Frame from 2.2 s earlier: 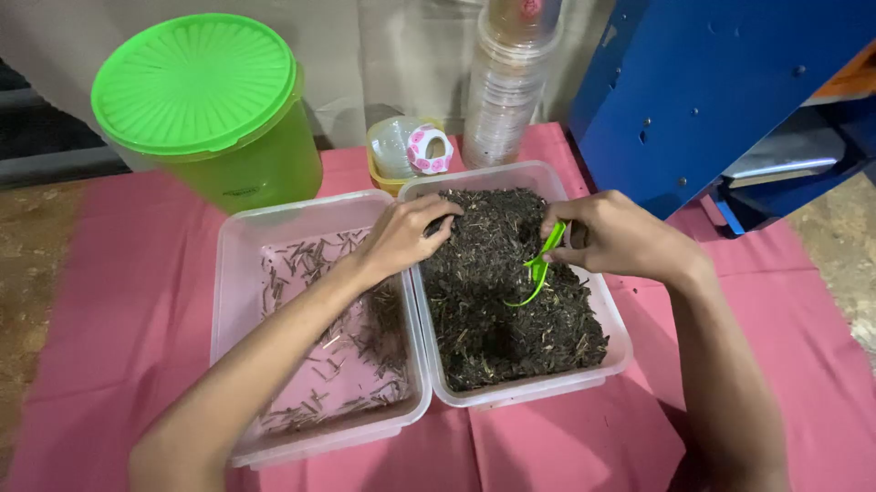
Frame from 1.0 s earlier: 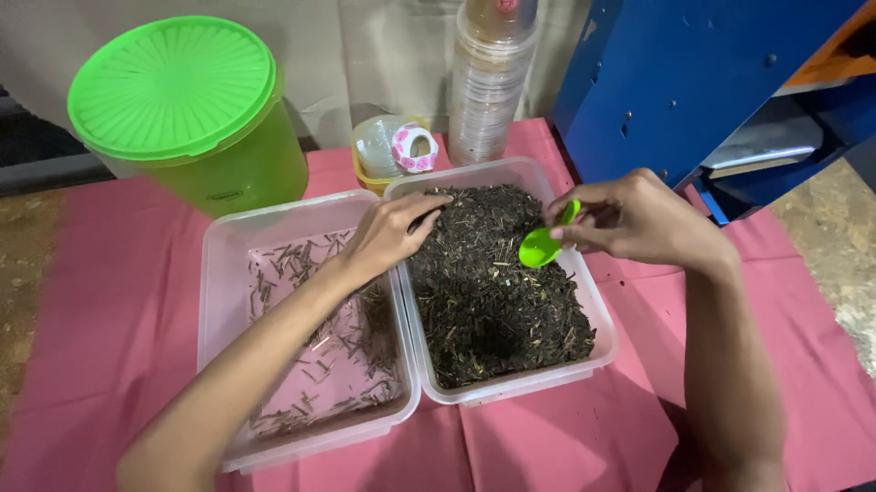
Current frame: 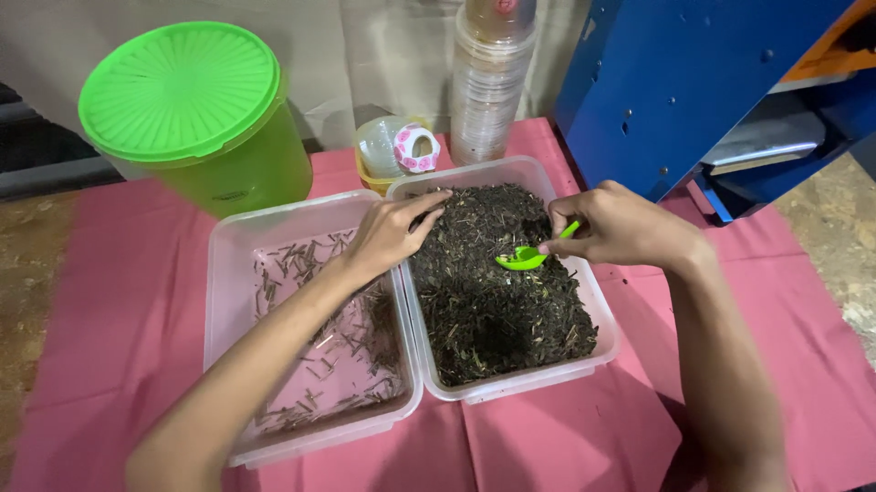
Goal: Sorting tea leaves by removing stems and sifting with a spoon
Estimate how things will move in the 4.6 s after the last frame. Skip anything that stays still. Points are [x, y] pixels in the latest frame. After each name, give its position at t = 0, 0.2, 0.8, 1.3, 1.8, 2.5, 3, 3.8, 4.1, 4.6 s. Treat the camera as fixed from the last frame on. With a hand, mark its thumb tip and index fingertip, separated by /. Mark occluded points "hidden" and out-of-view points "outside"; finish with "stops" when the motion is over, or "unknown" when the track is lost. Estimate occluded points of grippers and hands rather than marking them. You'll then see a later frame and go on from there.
green plastic spoon: [534, 254] [526, 245] [496, 200] [478, 202] [490, 198] [505, 200] [499, 205] [497, 205] [498, 205] [500, 199]
left hand: [438, 214]/[449, 203] [432, 215]/[449, 207] [447, 228]/[454, 226] [445, 226]/[447, 219] [449, 226]/[444, 225] [452, 235]/[455, 224] [430, 219]/[433, 217] [451, 235]/[443, 232] [442, 223]/[434, 225] [443, 230]/[445, 226]
right hand: [551, 250]/[565, 246] [539, 243]/[556, 239] [524, 207]/[519, 203] [492, 215]/[486, 199] [506, 209]/[496, 208] [514, 200]/[513, 189] [508, 204]/[502, 188] [509, 202]/[508, 187] [509, 201]/[509, 187] [521, 192]/[523, 175]

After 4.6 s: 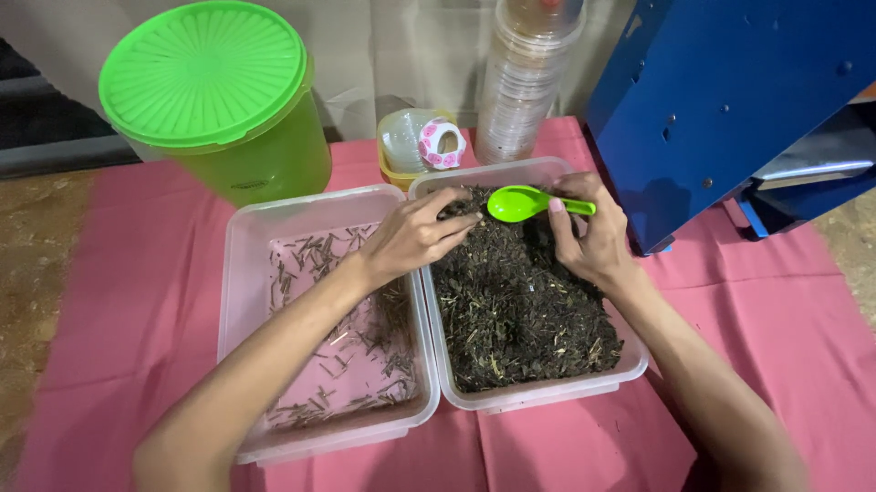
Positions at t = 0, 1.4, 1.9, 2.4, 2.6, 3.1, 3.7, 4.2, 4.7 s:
green plastic spoon: [531, 202] [530, 211] [535, 206] [534, 206] [535, 205] [534, 207] [543, 195] [541, 194] [482, 205]
left hand: [466, 231]/[469, 226] [462, 233]/[462, 232] [466, 231]/[465, 231] [466, 226]/[467, 227] [465, 229]/[467, 227] [467, 233]/[470, 231] [468, 232]/[473, 227] [464, 211]/[471, 213] [446, 220]/[442, 217]
right hand: [554, 197]/[558, 179] [553, 189]/[552, 175] [559, 187]/[558, 174] [560, 187]/[559, 176] [560, 186]/[559, 175] [559, 185]/[558, 175] [570, 178]/[570, 168] [565, 178]/[567, 166] [501, 182]/[497, 164]

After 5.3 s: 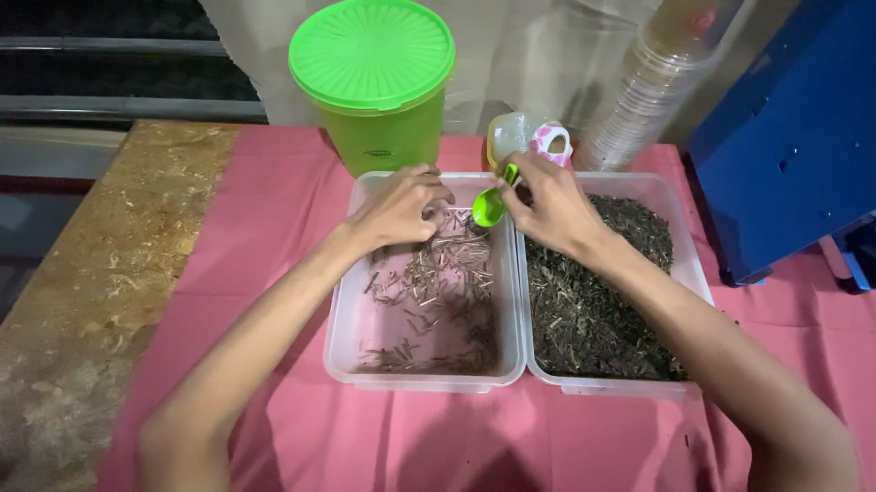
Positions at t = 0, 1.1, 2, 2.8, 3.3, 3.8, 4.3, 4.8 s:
green plastic spoon: [494, 200] [685, 220] [654, 195] [633, 226] [635, 193] [631, 216] [588, 260] [554, 278]
left hand: [441, 220]/[442, 214] [590, 222]/[566, 220] [588, 225]/[582, 228] [577, 202]/[584, 204] [563, 198]/[572, 193] [563, 198]/[570, 194] [563, 199]/[569, 195] [566, 212]/[567, 209]
right hand: [501, 187]/[498, 176] [701, 219]/[707, 211] [663, 200]/[660, 190] [625, 235]/[624, 237] [639, 185]/[639, 183] [655, 227]/[649, 198] [623, 265]/[581, 232] [563, 280]/[559, 270]

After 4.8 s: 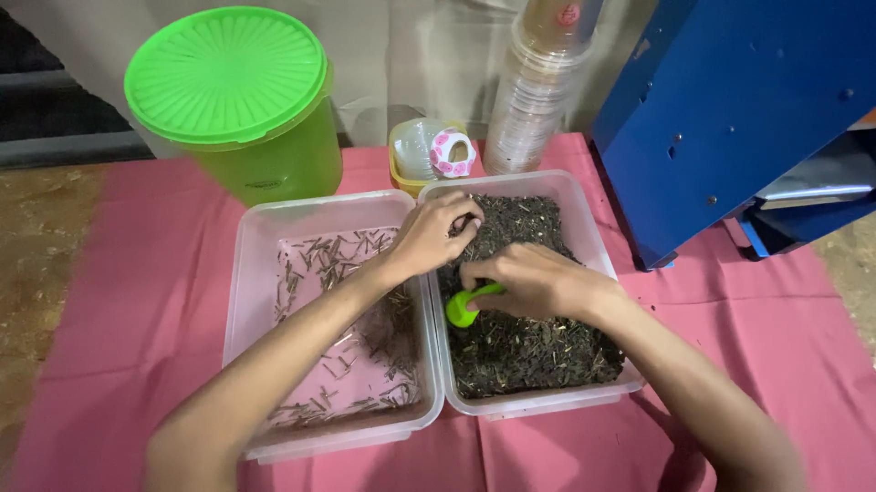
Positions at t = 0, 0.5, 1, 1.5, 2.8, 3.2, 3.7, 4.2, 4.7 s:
green plastic spoon: [468, 303] [516, 260] [553, 236] [474, 262] [577, 242] [559, 291] [524, 262] [547, 205] [499, 251]
left hand: [477, 226]/[478, 222] [468, 209]/[474, 209] [473, 220]/[476, 220] [459, 208]/[462, 208] [474, 225]/[479, 223] stops
right hand: [478, 304]/[473, 293] [526, 265]/[532, 245] [569, 246]/[569, 229] [487, 270]/[473, 264] [589, 248]/[576, 253] [573, 294]/[545, 299] [549, 260]/[546, 262] [576, 238]/[574, 238] [523, 260]/[505, 256]

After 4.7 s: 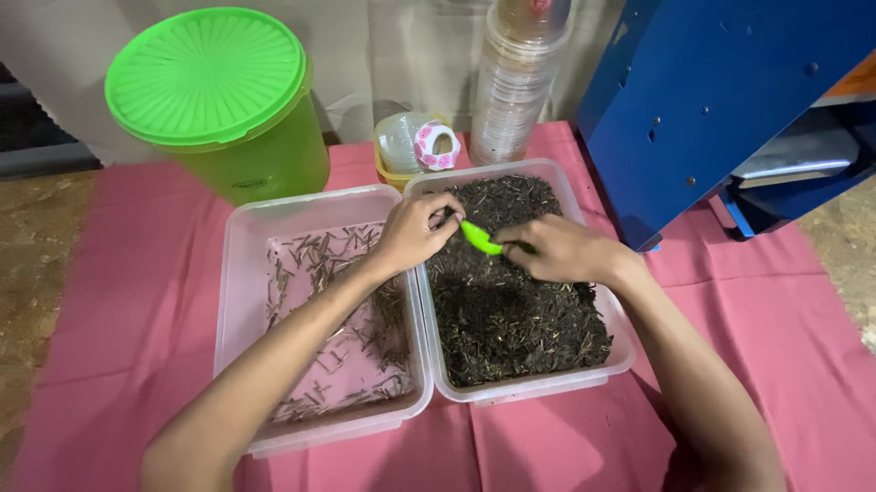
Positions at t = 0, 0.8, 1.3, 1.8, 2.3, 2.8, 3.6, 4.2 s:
green plastic spoon: [485, 241] [551, 290] [519, 256] [481, 358] [490, 266] [514, 223] [504, 265] [506, 329]
right hand: [508, 248]/[491, 245] [568, 295]/[578, 276] [538, 271]/[522, 256] [497, 358]/[494, 363] [506, 272]/[489, 263] [523, 236]/[524, 233] [525, 271]/[509, 265] [525, 322]/[502, 324]

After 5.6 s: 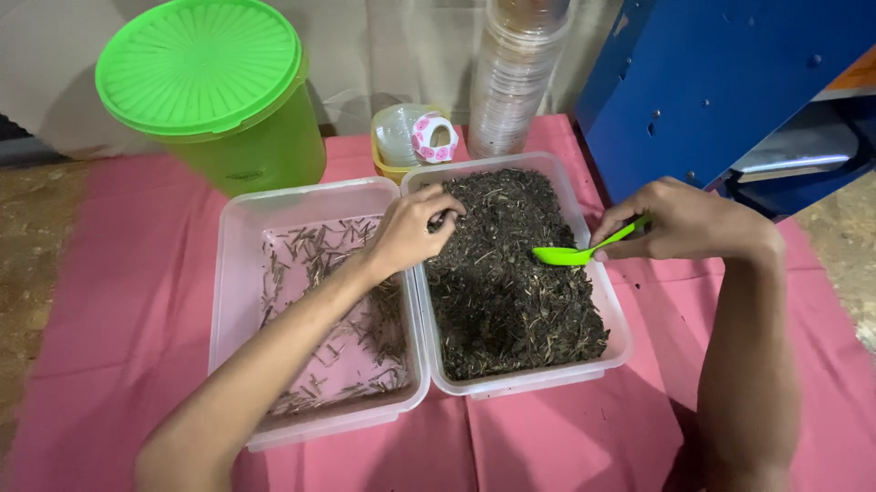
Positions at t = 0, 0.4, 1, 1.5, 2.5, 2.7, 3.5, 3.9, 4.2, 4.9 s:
green plastic spoon: [576, 254] [555, 254] [545, 256] [560, 216] [547, 183] [545, 205] [541, 180] [537, 195] [543, 209] [570, 244]
left hand: [454, 216]/[463, 209] [473, 267]/[480, 252] [473, 269]/[475, 255] [457, 224]/[461, 227] [464, 228]/[458, 224] [463, 216]/[450, 222] [461, 216]/[457, 214] [454, 212]/[454, 213] [460, 217]/[441, 232] [465, 228]/[475, 212]
right hand: [603, 260]/[590, 254] [572, 256]/[570, 251] [560, 254]/[564, 253] [575, 219]/[581, 215] [564, 182]/[560, 175] [540, 210]/[540, 207] [550, 185]/[535, 180] [537, 209]/[547, 212] [535, 221]/[558, 228] [556, 221]/[563, 234]

